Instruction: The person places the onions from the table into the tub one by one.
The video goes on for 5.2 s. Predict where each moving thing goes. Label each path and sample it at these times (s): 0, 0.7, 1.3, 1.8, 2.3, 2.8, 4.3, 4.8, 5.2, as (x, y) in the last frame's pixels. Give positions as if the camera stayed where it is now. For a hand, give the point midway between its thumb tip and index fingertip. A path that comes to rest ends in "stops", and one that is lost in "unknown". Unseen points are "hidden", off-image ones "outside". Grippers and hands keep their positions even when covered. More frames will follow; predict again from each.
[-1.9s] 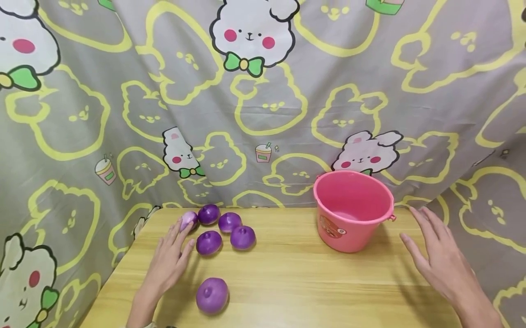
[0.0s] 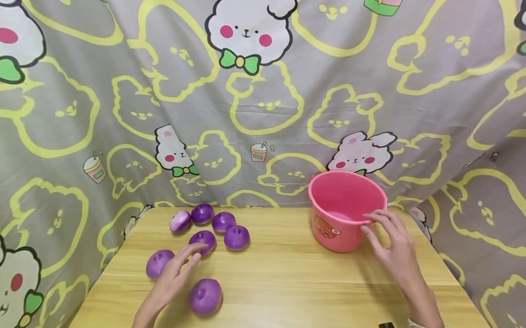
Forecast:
pink plastic bucket: (347, 211) (347, 211) (345, 211) (342, 211) (334, 219) (324, 228) (307, 239) (297, 247) (292, 253)
light purple onion: (205, 297) (205, 297) (206, 297) (208, 294) (211, 281) (212, 269) (207, 236) (210, 230) (208, 228)
left hand: (200, 251) (210, 283) (214, 298) (216, 298) (220, 285) (219, 271) (211, 236) (212, 230) (209, 228)
right hand: (367, 225) (362, 228) (357, 227) (357, 229) (355, 237) (350, 250) (339, 265) (332, 274) (329, 281)

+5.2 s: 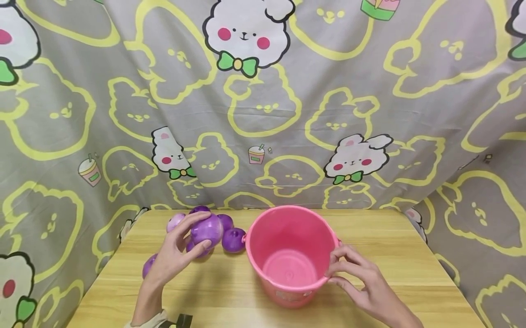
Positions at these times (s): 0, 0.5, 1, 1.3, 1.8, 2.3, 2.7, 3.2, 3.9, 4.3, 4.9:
light purple onion: (206, 231) (204, 228) (201, 228) (205, 227) (208, 226) (222, 228) (232, 233) (241, 239) (252, 245) (257, 251) (275, 272)
left hand: (208, 231) (207, 227) (209, 227) (213, 228) (217, 227) (229, 231) (239, 236) (249, 242) (260, 248) (266, 253) (270, 256)

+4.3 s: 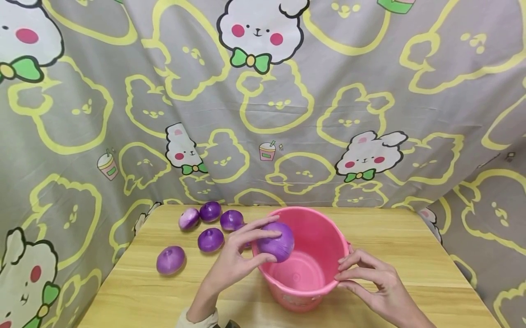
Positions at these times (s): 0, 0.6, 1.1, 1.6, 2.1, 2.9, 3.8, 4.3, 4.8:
light purple onion: (275, 242) (292, 264) stops
left hand: (278, 249) (282, 252) (254, 230) (242, 221) (242, 221) (244, 224) stops

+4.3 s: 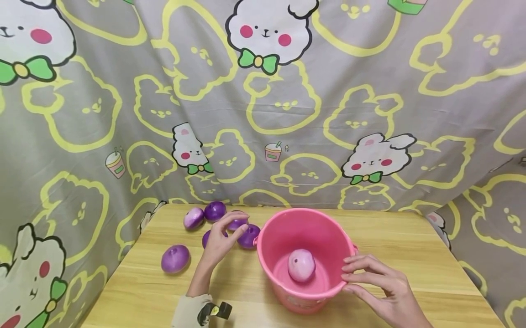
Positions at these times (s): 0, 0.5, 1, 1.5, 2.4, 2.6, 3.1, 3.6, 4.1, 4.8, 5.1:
dark purple onion: (249, 237) (249, 237) (249, 237) (249, 237) (249, 236) (249, 236) (249, 234) (248, 230) (243, 225) (240, 222) (240, 220)
left hand: (247, 224) (249, 226) (252, 229) (253, 233) (258, 238) (257, 238) (257, 236) (253, 232) (248, 227) (245, 223) (244, 223)

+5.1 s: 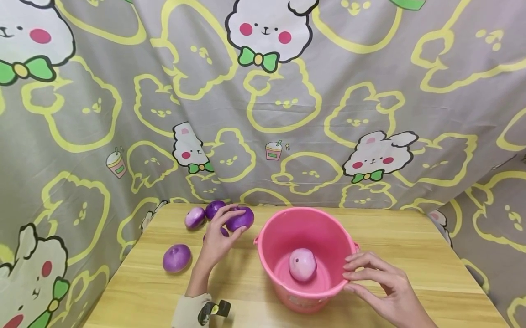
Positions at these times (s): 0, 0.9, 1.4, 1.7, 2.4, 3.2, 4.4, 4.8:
dark purple onion: (240, 219) (236, 216) (237, 214) (236, 213) (238, 214) (245, 217) (259, 225) (261, 227)
left hand: (245, 221) (241, 218) (240, 217) (239, 217) (241, 220) (248, 226) (261, 234) (265, 236)

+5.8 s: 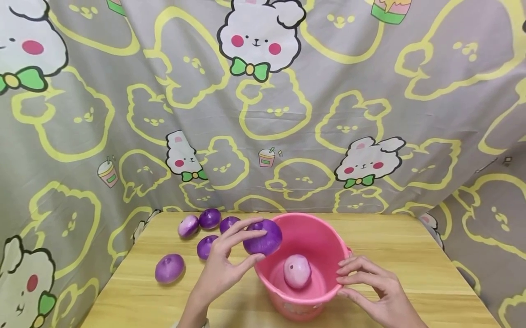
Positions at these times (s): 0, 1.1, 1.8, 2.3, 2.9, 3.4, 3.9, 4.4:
dark purple onion: (262, 238) (277, 252) (286, 287) stops
left hand: (265, 247) (279, 256) (266, 248) (253, 238) (245, 232) (242, 227) (238, 226) (237, 227)

